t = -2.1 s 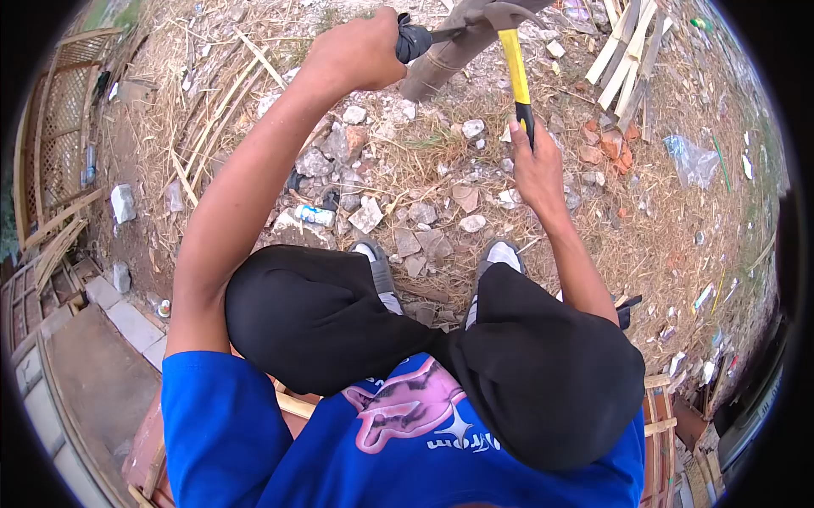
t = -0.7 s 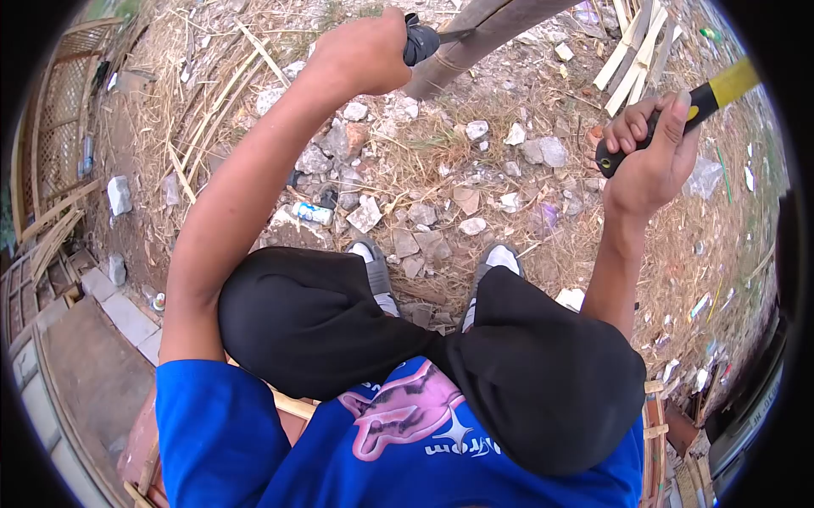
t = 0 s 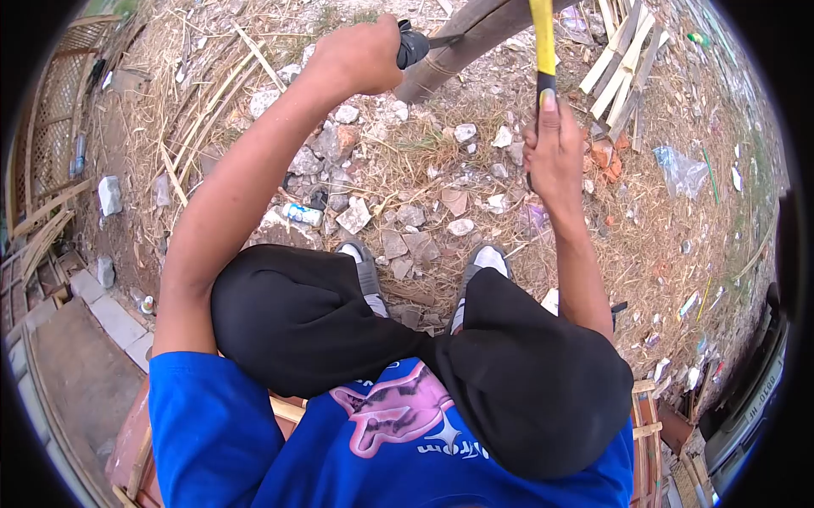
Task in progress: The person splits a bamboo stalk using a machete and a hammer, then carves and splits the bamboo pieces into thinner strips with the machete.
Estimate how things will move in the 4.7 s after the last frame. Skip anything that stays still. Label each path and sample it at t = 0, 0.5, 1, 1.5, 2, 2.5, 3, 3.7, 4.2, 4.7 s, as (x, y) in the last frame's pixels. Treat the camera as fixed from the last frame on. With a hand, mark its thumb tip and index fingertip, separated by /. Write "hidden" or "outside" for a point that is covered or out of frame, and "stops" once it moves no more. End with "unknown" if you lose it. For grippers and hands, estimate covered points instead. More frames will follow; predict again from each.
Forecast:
yellow-handled claw hammer: (544, 53) (561, 65) (695, 85) (592, 87) (501, 100) (508, 90) (490, 108) (666, 63) (537, 79) (609, 108)
bamboo stalk piece: (481, 33) (484, 36) (484, 34) (487, 35) (489, 27) (508, 18) (496, 25) (507, 16) (514, 21) (524, 17)
left hand: (378, 66)/(376, 43) (386, 71)/(380, 46) (381, 67)/(379, 43) (381, 67)/(382, 44) (388, 68)/(384, 46) (386, 66)/(387, 44) (387, 68)/(387, 46) (383, 70)/(386, 45) (390, 77)/(387, 53) (393, 84)/(384, 57)
right hand: (541, 100)/(530, 119) (542, 109)/(536, 129) (657, 103)/(625, 99) (551, 114)/(535, 123) (495, 145)/(501, 150) (504, 133)/(506, 145) (489, 149)/(493, 159) (631, 100)/(602, 109) (509, 122)/(506, 134) (561, 133)/(535, 135)

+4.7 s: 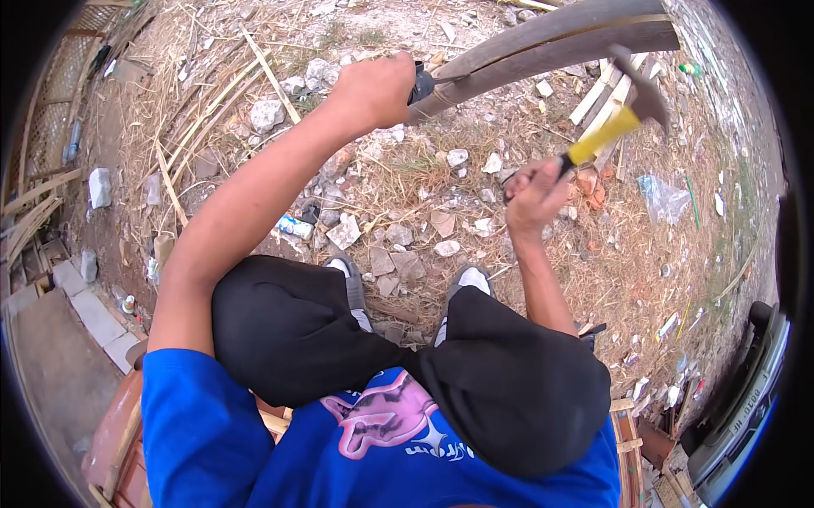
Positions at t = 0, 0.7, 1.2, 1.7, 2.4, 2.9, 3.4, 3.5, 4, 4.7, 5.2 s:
yellow-handled claw hammer: (595, 142) (607, 98) (527, 129) (663, 178) (516, 105) (655, 57) (494, 63) (478, 63) (499, 73) (520, 35) (497, 62)
black-handled machete: (444, 80) (444, 81) (444, 81) (443, 80) (375, 92) (373, 96) (357, 92) (359, 96) (364, 106) (358, 108) (358, 110)
bamboo stalk piece: (524, 53) (526, 54) (526, 51) (523, 51) (420, 34) (406, 27) (361, 20) (366, 20) (376, 26) (337, 20) (339, 27)
left hand: (396, 108)/(390, 81) (398, 106)/(389, 80) (398, 105)/(391, 81) (386, 100)/(390, 78) (326, 135)/(320, 101) (329, 143)/(319, 118) (326, 144)/(314, 121) (326, 147)/(316, 124) (327, 153)/(317, 126) (328, 159)/(313, 133) (328, 158)/(315, 137)
right hand: (550, 164)/(525, 165) (580, 137)/(558, 151) (506, 169)/(501, 180) (619, 168)/(590, 165) (509, 154)/(512, 158) (628, 87)/(597, 86) (496, 109)/(504, 119) (486, 108)/(497, 117) (508, 118)/(509, 126) (526, 79)/(530, 98) (500, 112)/(508, 124)

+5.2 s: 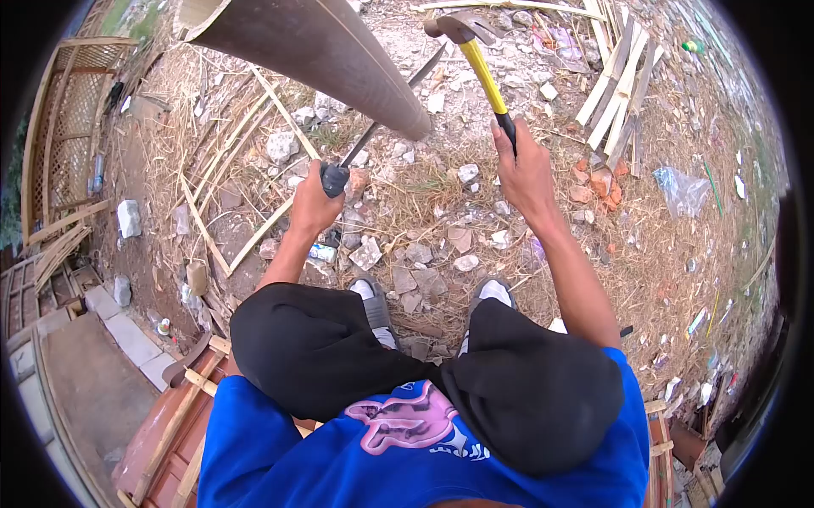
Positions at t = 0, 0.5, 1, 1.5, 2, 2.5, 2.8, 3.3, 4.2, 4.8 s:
yellow-handled claw hammer: (485, 79) (595, 52) (469, 80) (564, 80) (471, 105) (483, 108) (499, 90) (554, 40) (507, 82) (456, 90)
black-handled machete: (364, 140) (365, 138) (366, 142) (367, 144) (368, 144) (368, 143) (382, 127) (381, 129) (374, 143) (372, 145)
bamboo stalk piece: (333, 61) (340, 59) (341, 60) (351, 63) (348, 63) (356, 60) (405, 39) (383, 36) (333, 74) (335, 69)
left hand: (340, 189)/(325, 170) (338, 187)/(322, 168) (343, 192)/(326, 172) (344, 191)/(326, 167) (349, 192)/(329, 170) (355, 191)/(330, 174) (362, 178)/(342, 154) (359, 178)/(339, 155) (361, 188)/(338, 173) (363, 190)/(337, 179)
right hand: (494, 130)/(504, 140) (552, 100)/(530, 109) (486, 128)/(499, 138) (512, 111)/(512, 118) (489, 146)/(505, 154) (501, 143)/(511, 151) (513, 140)/(524, 150) (519, 89)/(526, 106) (488, 115)/(498, 127) (477, 133)/(489, 140)

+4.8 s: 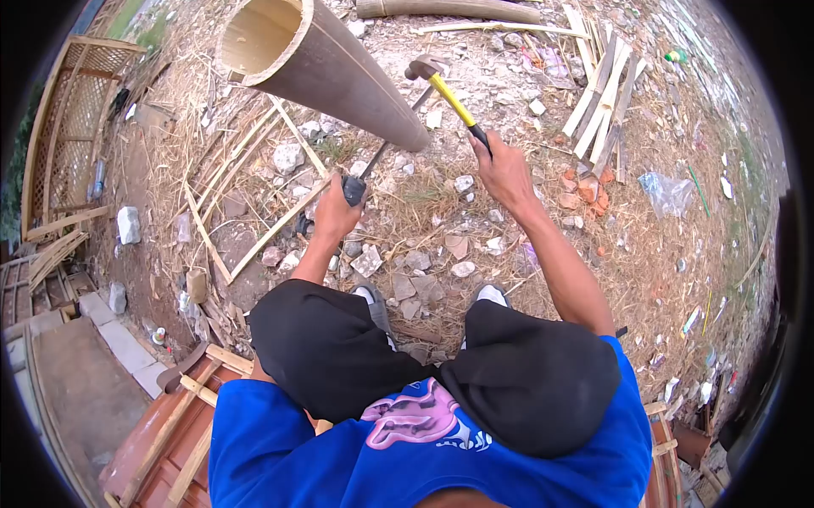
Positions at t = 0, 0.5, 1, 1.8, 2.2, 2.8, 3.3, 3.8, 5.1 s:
yellow-handled claw hammer: (454, 103) (474, 95) (468, 70) (458, 107) (468, 119) (457, 122) (461, 121) (462, 126) (498, 179)
black-handled machete: (376, 155) (392, 149) (391, 148) (395, 157) (398, 157) (398, 160) (398, 159) (398, 159) (394, 167)
bamboo stalk piece: (346, 84) (415, 56) (383, 58) (348, 76) (358, 74) (361, 67) (374, 60) (378, 66) (401, 95)
left hand: (368, 196)/(343, 186) (375, 188)/(361, 171) (374, 192)/(360, 172) (375, 198)/(363, 181) (377, 199)/(365, 182) stops
right hand: (473, 141)/(484, 148) (489, 135)/(498, 147) (483, 110)/(494, 121) (475, 138)/(485, 147) (483, 149)/(490, 159) (473, 155)/(480, 160) (476, 152)/(485, 160) (474, 159)/(481, 167) (403, 16)/outside

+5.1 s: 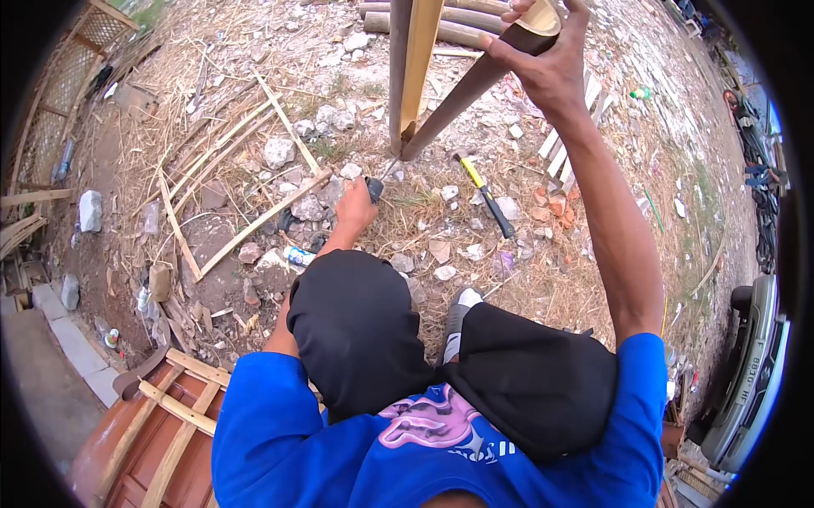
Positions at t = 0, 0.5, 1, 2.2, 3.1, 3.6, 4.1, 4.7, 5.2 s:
black-handled machete: (389, 170) (400, 149) (389, 140) (402, 68) (367, 94) outside outside outside outside
bamboo stalk piece: (468, 89) (534, 136) (632, 122) (528, 75) (502, 85) (501, 79) (500, 88) (479, 87) (478, 84)
split bamboo half: (412, 63) (398, 98) stops
left hand: (370, 207)/(360, 188) (373, 203)/(361, 184) (372, 198)/(364, 193) (342, 104)/(337, 41) (320, 119)/(321, 65) (443, 32)/(373, 1) (519, 44)/(482, 12) (489, 25)/(463, 21) (494, 24)/(464, 18)
right hand: (489, 32)/outside (609, 145)/(642, 118) (719, 202)/(748, 181) (572, 51)/outside (534, 25)/outside (528, 21)/(530, 9) (526, 36)/(525, 16) (511, 78)/(534, 88) (507, 75)/(517, 81)

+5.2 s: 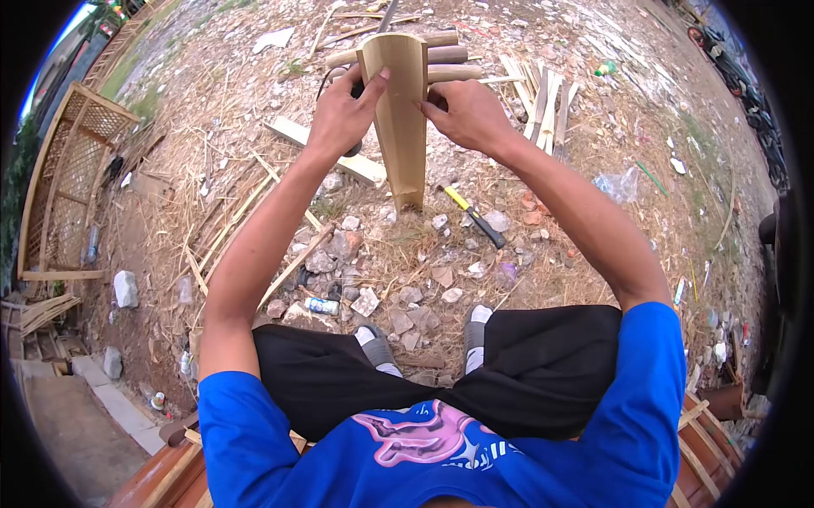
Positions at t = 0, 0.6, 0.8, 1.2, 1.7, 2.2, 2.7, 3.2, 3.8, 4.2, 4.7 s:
black-handled machete: (384, 24) (385, 13) (381, 14) (371, 12) (375, 12) (436, 30) (412, 37) (463, 5) (565, 2) (617, 45) (510, 59)
bamboo stalk piece: (401, 122) (401, 117) (400, 116) (392, 113) (392, 117) (430, 120) (430, 123) (434, 126) (484, 151) (464, 127) (431, 79)
left hand: (388, 72)/(376, 73) (388, 62)/(378, 65) (386, 62)/(375, 63) (375, 57)/(365, 59) (374, 57)/(363, 64) (428, 76)/(412, 79) (426, 87)/(415, 84) (428, 86)/(424, 68) (487, 158)/(491, 127) (457, 113)/(463, 94) (418, 69)/(411, 49)
right hand: (420, 106)/(435, 106) (417, 92)/(427, 94) (418, 92)/(424, 92) (451, 62)/(462, 75) (555, 144)/(552, 107) (430, 53)/(405, 79) (397, 84)/(379, 93) (443, 18)/(442, 27) (577, 81)/(569, 74) (626, 156)/(606, 128) (508, 187)/(498, 140)

